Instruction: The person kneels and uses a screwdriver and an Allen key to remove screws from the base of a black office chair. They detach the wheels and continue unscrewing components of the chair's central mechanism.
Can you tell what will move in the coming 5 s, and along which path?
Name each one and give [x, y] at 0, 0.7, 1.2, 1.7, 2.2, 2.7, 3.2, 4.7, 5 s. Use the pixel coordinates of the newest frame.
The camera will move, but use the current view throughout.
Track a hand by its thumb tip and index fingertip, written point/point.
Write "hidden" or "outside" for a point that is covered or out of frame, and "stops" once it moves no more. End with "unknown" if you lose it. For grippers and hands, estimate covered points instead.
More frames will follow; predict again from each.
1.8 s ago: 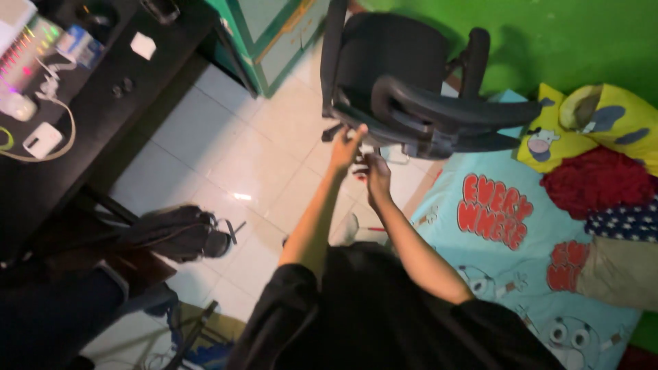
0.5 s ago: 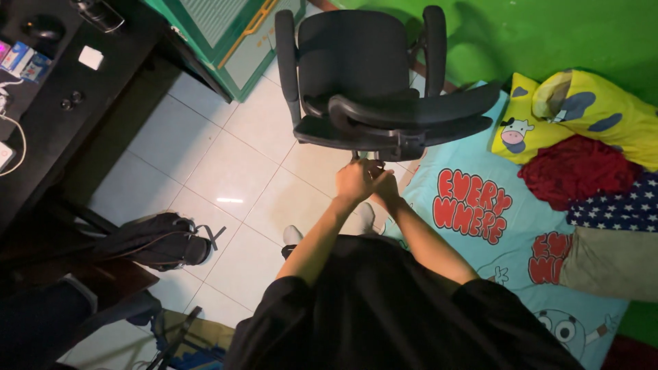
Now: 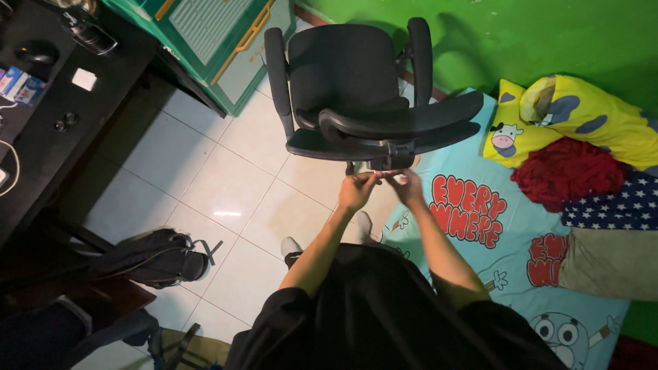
long L-shaped Allen key: [382, 173] [403, 165] [358, 168] [345, 167] [352, 171] [402, 167] [345, 148] [351, 171] [350, 169]
left hand: [378, 173]/[378, 180] [373, 167]/[380, 172] [342, 180]/[346, 167] [313, 169]/[324, 172] [334, 171]/[335, 171] [370, 171]/[372, 170] [340, 155]/[339, 146] [349, 174]/[341, 176] [353, 175]/[345, 163]
right hand: [386, 176]/[390, 172] [443, 164]/[438, 161] [347, 176]/[348, 170] [330, 179]/[330, 171] [372, 168]/[360, 168] [382, 169]/[390, 174] [344, 154]/[350, 150] [357, 173]/[354, 169] [353, 174]/[351, 169]

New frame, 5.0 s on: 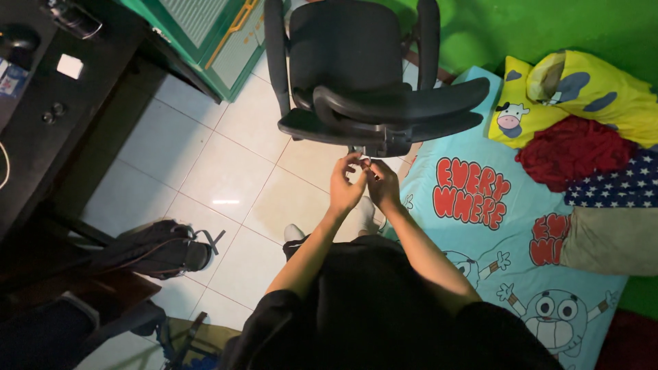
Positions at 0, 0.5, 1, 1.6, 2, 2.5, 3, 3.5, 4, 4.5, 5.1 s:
long L-shaped Allen key: [362, 162] [358, 163] [369, 166] [362, 164] [332, 162] [332, 161] [324, 163] [360, 172] [366, 180] [357, 177] [361, 176]
left hand: [365, 169]/[356, 157] [360, 162]/[356, 162] [359, 163]/[358, 163] [352, 162]/[361, 163] [349, 161]/[356, 162] [344, 165]/[346, 158] [339, 161]/[342, 161] [343, 168]/[355, 168] [341, 175]/[352, 178] [346, 183]/[348, 179] [348, 179]/[350, 178]
right hand: [364, 168]/[362, 163] [358, 170]/[359, 162] [391, 164]/[382, 162] [377, 163]/[362, 164] [357, 156]/[351, 158] [360, 156]/[354, 158] [362, 156]/[357, 160] [372, 165]/[369, 165] [392, 164]/[382, 168] [380, 159]/[371, 163] [383, 160]/[374, 162]

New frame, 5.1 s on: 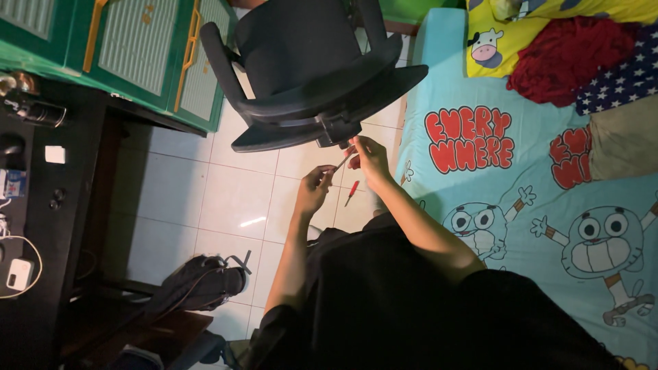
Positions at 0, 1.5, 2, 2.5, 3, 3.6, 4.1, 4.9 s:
long L-shaped Allen key: [342, 162] [343, 158] [346, 162] [339, 169] [356, 156] [347, 154] [357, 146] [354, 154]
left hand: [330, 171]/[333, 169] [340, 167]/[342, 173] [326, 140]/[328, 146] [330, 144]/[331, 150] [331, 144]/[332, 153] [330, 142]/[331, 151] [327, 144]/[322, 147] [336, 140]/[341, 149]
right hand: [356, 138]/[350, 144] [357, 138]/[348, 142] [362, 138]/[355, 141] [361, 140]/[354, 146] [365, 140]/[360, 141] [363, 140]/[358, 140] [361, 135]/[360, 141] [359, 133]/[357, 131]

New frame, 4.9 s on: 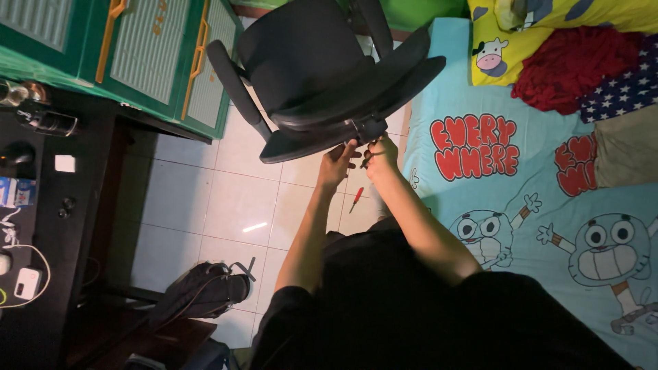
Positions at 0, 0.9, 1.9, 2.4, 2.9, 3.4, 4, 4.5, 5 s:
long L-shaped Allen key: [369, 155] [371, 154] [360, 151] [355, 145] [355, 141] [361, 138] [370, 138] [377, 134] [389, 130]
left hand: [353, 141]/[357, 150] [378, 159]/[375, 150] [359, 155]/[355, 152] [343, 141]/[343, 135] [334, 131]/[339, 133] [340, 142]/[342, 146] [378, 137]/[370, 136] [386, 133]/[379, 139] [376, 133]/[375, 135]
right hand: [375, 134]/[374, 132] [377, 132]/[378, 129] [387, 129]/[379, 133] [366, 135]/[361, 137] [358, 135]/[356, 135] [345, 149]/[345, 142] [349, 159]/[346, 146] [363, 161]/[356, 151] [397, 130]/[397, 125]

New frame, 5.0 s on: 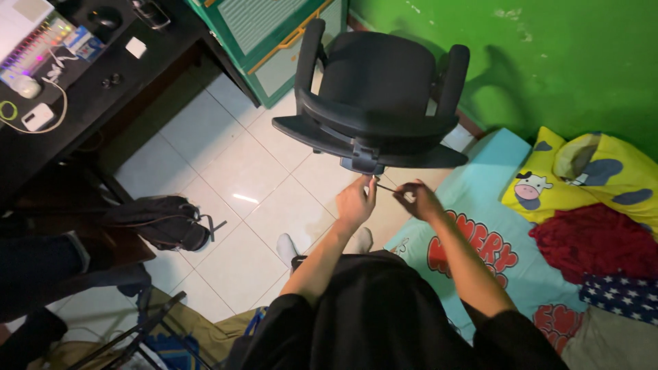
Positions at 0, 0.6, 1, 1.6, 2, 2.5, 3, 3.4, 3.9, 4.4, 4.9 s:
long L-shaped Allen key: [389, 189] [364, 185] [322, 169] [368, 175] [411, 189] [332, 175] [360, 179] [384, 173] [362, 168] [360, 179] [394, 181]
left hand: [374, 181]/[374, 183] [356, 175]/[366, 181] [284, 175]/[295, 175] [366, 180]/[365, 170] [378, 177]/[387, 181] [300, 174]/[309, 175] [345, 181]/[345, 172] [355, 161]/[362, 166] [344, 162]/[353, 164] [304, 173]/[314, 173] [365, 169]/[367, 174]
right hand: [395, 196]/[398, 192] [368, 191]/[364, 186] [287, 173]/[291, 166] [357, 182]/[371, 164] [408, 192]/[411, 180] [330, 177]/[332, 165] [350, 182]/[365, 169] [374, 189]/[376, 184] [361, 171]/[359, 166] [358, 179]/[360, 176] [380, 180]/[387, 181]

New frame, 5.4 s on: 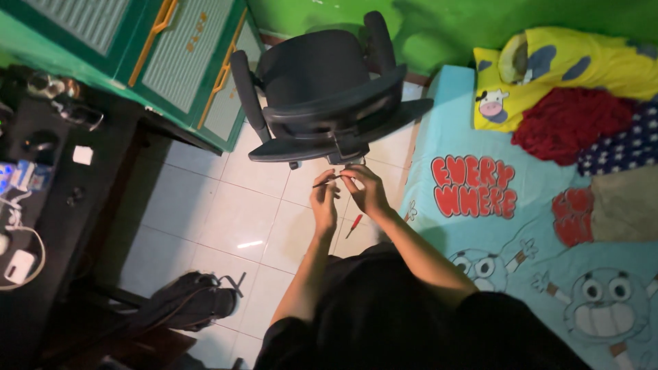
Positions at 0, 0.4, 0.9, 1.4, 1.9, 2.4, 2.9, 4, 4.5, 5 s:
long L-shaped Allen key: [337, 178] [345, 178] [351, 176] [400, 158] [364, 164] [335, 178] [351, 174] [389, 162] [389, 164] [400, 158]
left hand: [330, 181]/[332, 171] [320, 183]/[325, 178] [339, 176]/[332, 175] [361, 162]/[364, 163] [359, 164]/[365, 163] [336, 176]/[339, 169] [343, 174]/[324, 173] [362, 158]/[345, 153] stops
right hand: [344, 178]/[344, 172] [364, 172]/[367, 168] [363, 170]/[354, 169] [368, 172]/[375, 173] [364, 172]/[360, 166] [353, 173]/[352, 166] [371, 155]/[366, 162] [367, 163]/[370, 163] [368, 161]/[368, 166] [365, 167]/[370, 167]

